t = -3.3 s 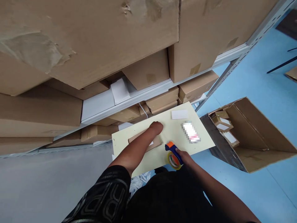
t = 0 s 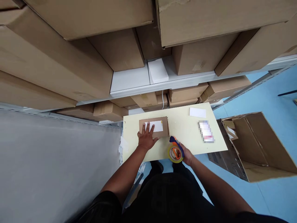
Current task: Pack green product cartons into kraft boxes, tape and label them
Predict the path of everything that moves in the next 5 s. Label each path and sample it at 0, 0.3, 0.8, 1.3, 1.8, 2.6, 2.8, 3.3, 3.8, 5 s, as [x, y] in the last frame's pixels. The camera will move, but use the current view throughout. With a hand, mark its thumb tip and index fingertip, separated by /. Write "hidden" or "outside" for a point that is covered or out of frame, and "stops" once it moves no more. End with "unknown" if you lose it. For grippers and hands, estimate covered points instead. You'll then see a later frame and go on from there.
small kraft box with white label: [154, 128] [158, 130] [155, 132] [157, 128] [153, 135] [160, 130] [157, 131] [157, 127] [160, 127] [161, 129]
orange and blue tape dispenser: [175, 151] [174, 135] [172, 132] [172, 152] [175, 132] [176, 136] [174, 130] [177, 157] [166, 159] [190, 140]
left hand: [159, 137]/[154, 125] [163, 148]/[158, 133] [160, 148]/[157, 132] [167, 142]/[158, 129] [156, 147]/[153, 131] [162, 150]/[159, 134] [161, 148]/[159, 133] [164, 142]/[159, 128] [168, 143]/[162, 129] [157, 121]/[153, 117]
right hand: [178, 141]/[173, 144] [178, 131]/[172, 132] [174, 124]/[170, 129] [177, 146]/[170, 147] [175, 123]/[174, 128] [179, 130]/[173, 132] [175, 122]/[172, 126] [180, 146]/[175, 150] [161, 151]/[166, 155] [178, 148]/[178, 147]

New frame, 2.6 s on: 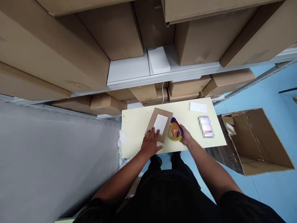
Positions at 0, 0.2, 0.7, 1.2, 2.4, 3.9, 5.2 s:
orange and blue tape dispenser: [175, 131] [174, 125] [176, 151] [165, 154] [190, 135] [190, 135] [185, 132]
left hand: [162, 145]/[158, 129] [160, 143]/[158, 128] [164, 137]/[158, 123] [167, 138]/[161, 124] [156, 115]/[153, 111] [144, 134]/[146, 133] [168, 119]/[170, 119]
right hand: [178, 125]/[173, 127] [175, 117]/[172, 121] [179, 141]/[174, 145] [160, 145]/[165, 149] [177, 143]/[177, 142] [175, 128]/[174, 128] [189, 125]/[186, 129]

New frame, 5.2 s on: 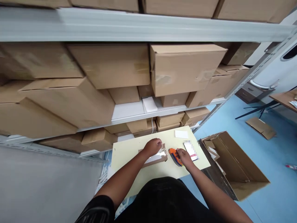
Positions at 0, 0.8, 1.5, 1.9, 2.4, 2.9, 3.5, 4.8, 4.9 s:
orange and blue tape dispenser: [175, 157] [181, 154] stops
white adhesive label: [181, 134] [181, 134] [181, 134] [181, 134] [181, 134] [181, 134] [181, 134] [189, 133] [189, 133]
left hand: [160, 145]/[162, 145] [179, 135]/[180, 136] [179, 134]/[179, 136] [179, 134]/[179, 136] [178, 135]/[178, 136] [178, 136]/[178, 136] [181, 135]/[180, 135] [187, 134]/[187, 130] [187, 134]/[187, 130]
right hand: [177, 148]/[176, 153] [193, 147]/[191, 151] [193, 149]/[192, 153] [194, 149]/[192, 152] [193, 149]/[192, 152] [193, 149]/[192, 152] [194, 147]/[192, 151] [194, 125]/[194, 128] [194, 125]/[194, 128]

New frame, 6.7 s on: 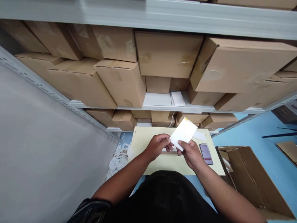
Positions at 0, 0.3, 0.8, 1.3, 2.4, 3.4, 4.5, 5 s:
small kraft box with white label: [168, 152] [168, 152] [168, 152] [168, 152] [168, 152] [168, 152] [168, 152] [169, 145]
white adhesive label: [183, 134] [177, 136] [176, 140] [180, 142] [166, 151] [164, 141] [170, 145] [168, 146]
left hand: [173, 139]/[173, 143] [162, 146]/[161, 148] [162, 150]/[161, 152] [167, 152]/[166, 153] [146, 156]/[146, 157] unknown
right hand: [178, 141]/[177, 142] [170, 145]/[171, 146] [171, 149]/[172, 149] [176, 150]/[176, 151] [174, 145]/[175, 149] [172, 144]/[173, 143] [177, 150]/[175, 149] [177, 148]/[175, 142]

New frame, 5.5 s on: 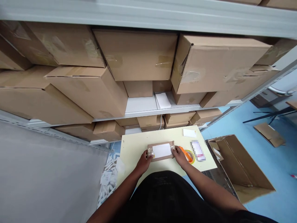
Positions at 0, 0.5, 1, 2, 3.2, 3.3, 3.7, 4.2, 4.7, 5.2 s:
small kraft box with white label: [161, 151] [166, 145] [194, 144] [256, 162] [240, 169] [240, 169] [240, 169] [240, 169] [240, 169] hidden
white adhesive label: [161, 151] [167, 143] [186, 140] [247, 162] [240, 172] [240, 172] [240, 172] hidden hidden hidden
left hand: [152, 154]/[150, 150] [153, 151]/[150, 142] [192, 148]/[187, 138] [268, 149]/[263, 143] [203, 157]/[200, 157] [195, 159]/[193, 159] [186, 160]/[184, 160] [187, 163]/[185, 162] [188, 164]/[187, 163] [191, 169]/[189, 168]
right hand: [173, 149]/[173, 147] [181, 148]/[181, 144] [226, 157]/[220, 150] outside/[291, 176] [226, 155]/[222, 155] [220, 155]/[216, 154] [212, 154]/[207, 151] [207, 152]/[202, 148] [208, 152]/[203, 148] [210, 155]/[206, 154]

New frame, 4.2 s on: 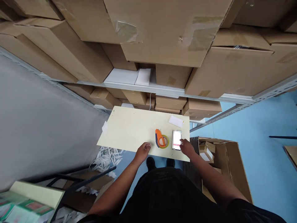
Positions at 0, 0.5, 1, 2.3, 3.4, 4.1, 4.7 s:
green product carton: hidden hidden hidden outside outside [18, 218] [98, 155]
left hand: [150, 146]/[150, 145] [151, 147]/[152, 146] [149, 151]/[150, 150] outside outside outside [69, 169]/[74, 160]
right hand: [182, 145]/[180, 141] [182, 146]/[180, 141] [182, 149]/[179, 147] [92, 187]/[97, 184] outside [47, 188]/[46, 192] [111, 142]/[108, 150]

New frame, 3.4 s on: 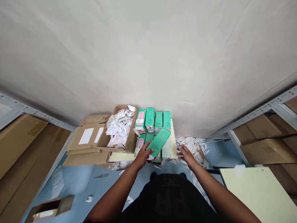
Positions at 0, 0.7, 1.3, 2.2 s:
green product carton: [158, 143] [208, 172] outside [291, 220]
left hand: [153, 149]/[154, 143] [206, 177]/[207, 162] outside [293, 207]/outside
right hand: [179, 147]/[178, 148] [222, 174]/[214, 172] outside outside

